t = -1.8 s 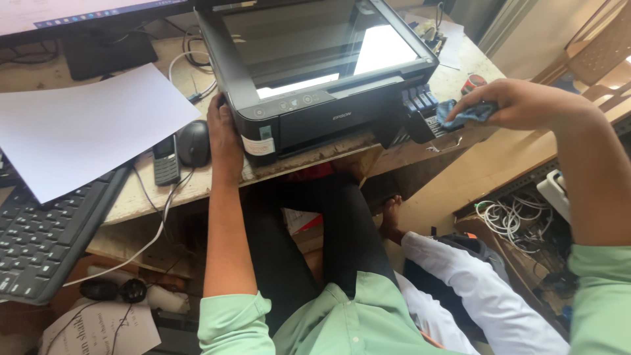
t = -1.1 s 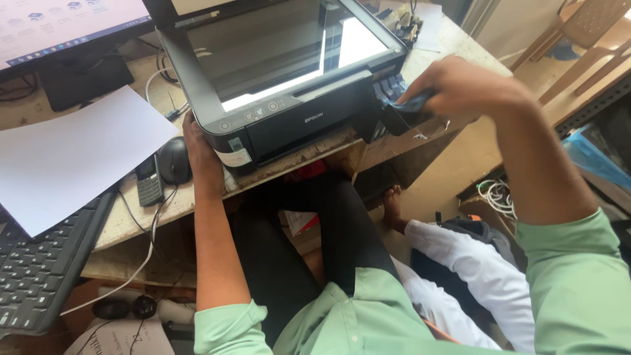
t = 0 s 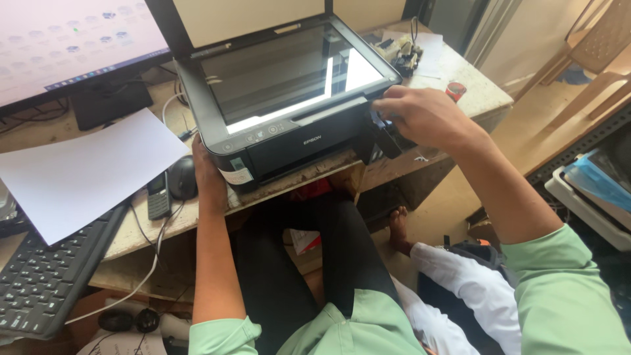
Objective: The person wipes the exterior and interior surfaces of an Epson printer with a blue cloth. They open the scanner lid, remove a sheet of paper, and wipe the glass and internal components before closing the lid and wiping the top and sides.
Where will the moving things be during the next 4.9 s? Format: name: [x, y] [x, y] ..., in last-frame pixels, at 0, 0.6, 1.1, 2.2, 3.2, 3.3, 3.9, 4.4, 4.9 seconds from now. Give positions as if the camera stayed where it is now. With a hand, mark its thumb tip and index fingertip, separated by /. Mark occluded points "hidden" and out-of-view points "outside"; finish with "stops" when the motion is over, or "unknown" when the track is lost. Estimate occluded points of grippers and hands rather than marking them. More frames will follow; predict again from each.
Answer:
blue cloth: [379, 115] [431, 121] [400, 105] [387, 111] [376, 124] [372, 120] [373, 122] [375, 115] [364, 129]
right hand: [394, 118]/[375, 110] [419, 119]/[401, 115] [403, 111]/[387, 101] [398, 106]/[383, 98] [384, 122]/[372, 116] [379, 116]/[369, 111] [389, 117]/[369, 111] [385, 123]/[368, 123] [391, 120]/[362, 125]

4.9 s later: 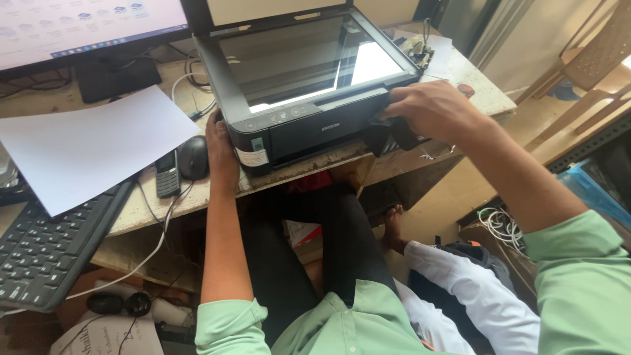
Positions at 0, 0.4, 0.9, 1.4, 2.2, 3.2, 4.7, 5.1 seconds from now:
blue cloth: [385, 118] [387, 121] [403, 105] [452, 66] hidden [431, 104] [407, 100] [375, 141]
black ink tank cover: [412, 136] [412, 136] [412, 136] [412, 136] [412, 136] [412, 136] [415, 93] [402, 94]
right hand: [412, 112]/[382, 114] [415, 118]/[388, 117] [420, 112]/[400, 100] [450, 81]/[448, 85] [420, 101]/[422, 104] [422, 109]/[414, 106] [379, 130]/[393, 102] [363, 178]/[362, 153]

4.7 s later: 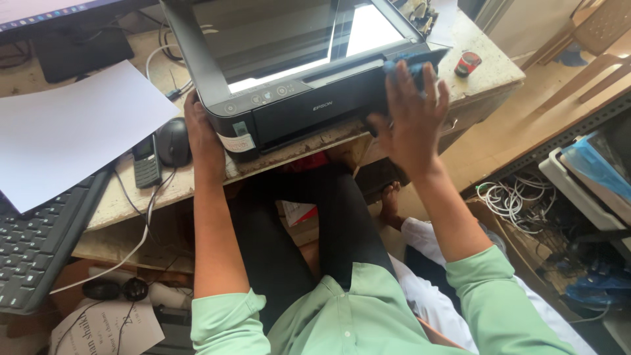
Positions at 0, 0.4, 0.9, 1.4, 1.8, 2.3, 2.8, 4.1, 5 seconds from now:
blue cloth: [409, 73] [373, 118] [372, 118] [424, 125] [398, 61] [363, 13] [389, 24] hidden hidden
black ink tank cover: [419, 65] [405, 65] stops
right hand: [377, 107]/[393, 76] [360, 159]/[359, 132] [357, 163]/[357, 134] [427, 129]/[428, 132] [392, 69]/[401, 38] [362, 2]/outside [401, 21]/[389, 11] unknown

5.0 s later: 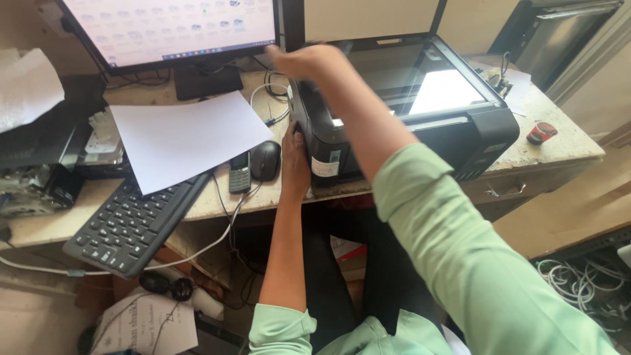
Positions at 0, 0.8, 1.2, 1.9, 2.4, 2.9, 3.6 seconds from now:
blue cloth: hidden [316, 25] [336, 105] [264, 59] [339, 107] [331, 96] [277, 51]
right hand: [267, 52]/[293, 53] [327, 8]/outside [328, 141]/[322, 104] [279, 48]/[263, 41] [351, 89]/[334, 84] [345, 106]/[333, 94] [254, 60]/[283, 50]

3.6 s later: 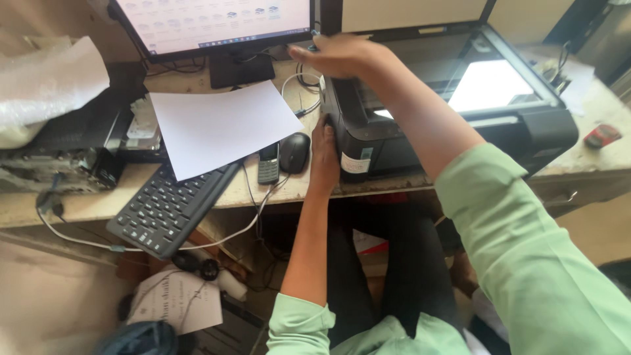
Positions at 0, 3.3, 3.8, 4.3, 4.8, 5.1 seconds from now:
blue cloth: [314, 43] hidden hidden hidden [495, 51] [487, 38]
left hand: [326, 128]/[325, 114] [568, 164]/[563, 157] [589, 163]/[583, 155] [472, 122]/[464, 116] [326, 133]/[326, 122] [326, 132]/[325, 122]

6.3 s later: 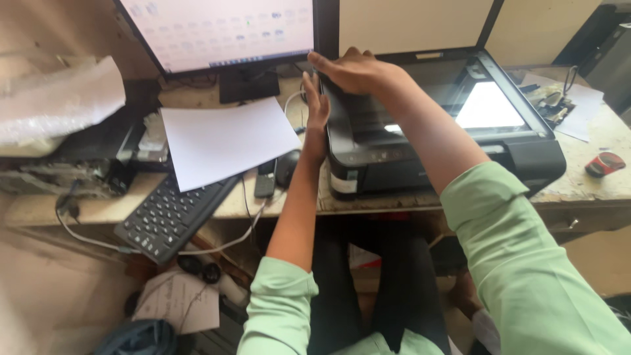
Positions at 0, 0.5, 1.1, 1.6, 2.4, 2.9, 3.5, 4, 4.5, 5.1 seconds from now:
blue cloth: [371, 123] [372, 136] [366, 128] [361, 123] [346, 72] [450, 125] [401, 128] [457, 113] [512, 99] [508, 94]
left hand: [320, 95]/[303, 76] [307, 65]/[348, 54] [312, 75]/[309, 61] [317, 72]/[342, 70] [313, 73]/[317, 61] [324, 75]/[316, 64] [329, 75]/[313, 68] [334, 78]/[315, 69] [352, 85]/[320, 72] [361, 91]/[322, 69]
right hand: [309, 62]/[335, 72] [382, 156]/[363, 136] [321, 74]/[327, 73] [373, 127]/[358, 123] [334, 100]/[340, 81] [441, 157]/[433, 131] [357, 152]/[369, 127] [386, 94]/[397, 112] [501, 124]/[497, 103] [505, 98]/[509, 116]

